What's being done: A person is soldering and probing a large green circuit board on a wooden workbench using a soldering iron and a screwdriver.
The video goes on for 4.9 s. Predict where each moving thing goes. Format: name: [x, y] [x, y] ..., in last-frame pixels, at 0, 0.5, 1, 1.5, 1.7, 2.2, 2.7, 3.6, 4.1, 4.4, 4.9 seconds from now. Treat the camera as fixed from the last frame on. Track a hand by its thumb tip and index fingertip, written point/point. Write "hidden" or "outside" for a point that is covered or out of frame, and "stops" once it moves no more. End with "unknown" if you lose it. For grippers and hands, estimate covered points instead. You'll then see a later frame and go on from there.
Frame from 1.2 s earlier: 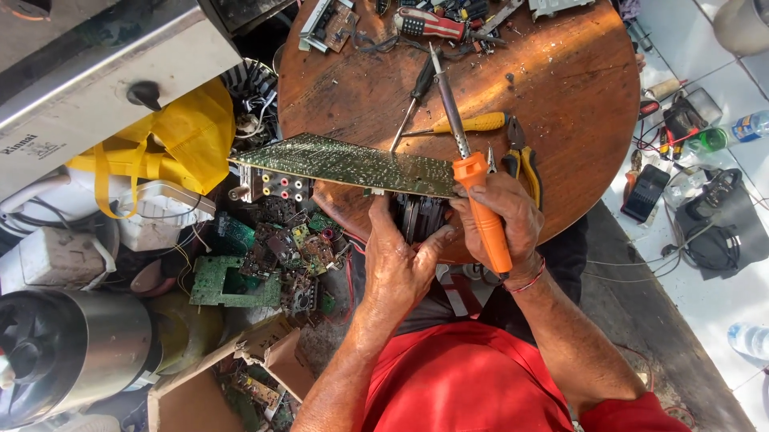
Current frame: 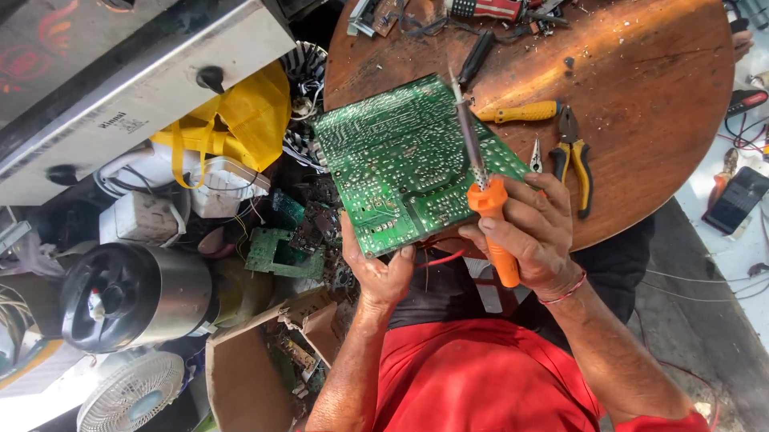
large green circuit board: [408, 164] [423, 178] [414, 171] [406, 172] stops
orange-handled soldering iron: [485, 188] [485, 211] [518, 283] [498, 293] [495, 291] [492, 286] [492, 287] [498, 289] stops
left hand: [411, 241]/[377, 207] [414, 262]/[387, 214] [415, 265]/[376, 222] [414, 269]/[386, 228] [414, 271]/[386, 230] [414, 272]/[383, 233] [413, 271]/[387, 238] [416, 271]/[386, 229] [415, 266]/[390, 233] [418, 272]/[386, 228] [419, 272]/[393, 229]
right hand: [466, 227]/[476, 220] [477, 239]/[479, 239] [539, 332]/[531, 297] [524, 319]/[512, 292] [518, 316]/[507, 291] [518, 306]/[502, 285] [516, 308]/[503, 284] [523, 310]/[509, 288] stops

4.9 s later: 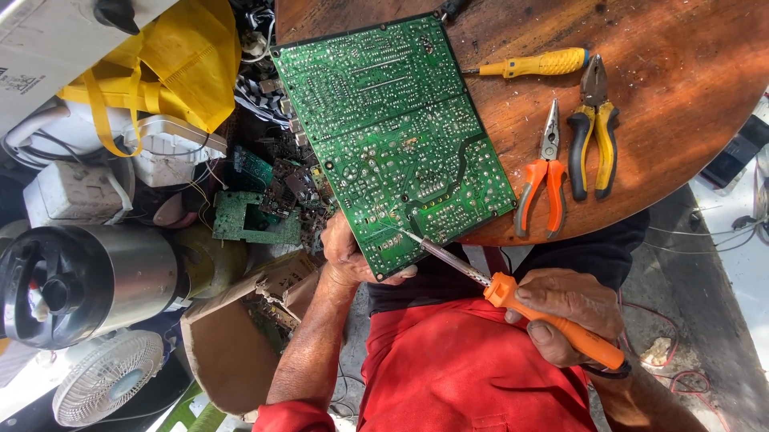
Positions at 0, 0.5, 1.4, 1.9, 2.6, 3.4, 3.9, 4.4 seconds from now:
orange-handled soldering iron: [507, 294] [509, 293] [512, 281] [519, 275] [524, 285] [522, 286] [516, 293] [720, 215]
left hand: [409, 267]/[377, 215] [408, 263]/[371, 214] [412, 264]/[369, 210] [423, 277]/[388, 217] [425, 266]/[377, 209] [425, 272]/[387, 213] [427, 270]/[388, 215] [412, 271]/[369, 232]
right hand: [535, 323]/[523, 295] [535, 320]/[521, 294] [548, 302]/[530, 279] [560, 296]/[535, 275] [561, 308]/[545, 281] [553, 312]/[536, 287] [525, 329]/[531, 308] [720, 284]/[710, 246]

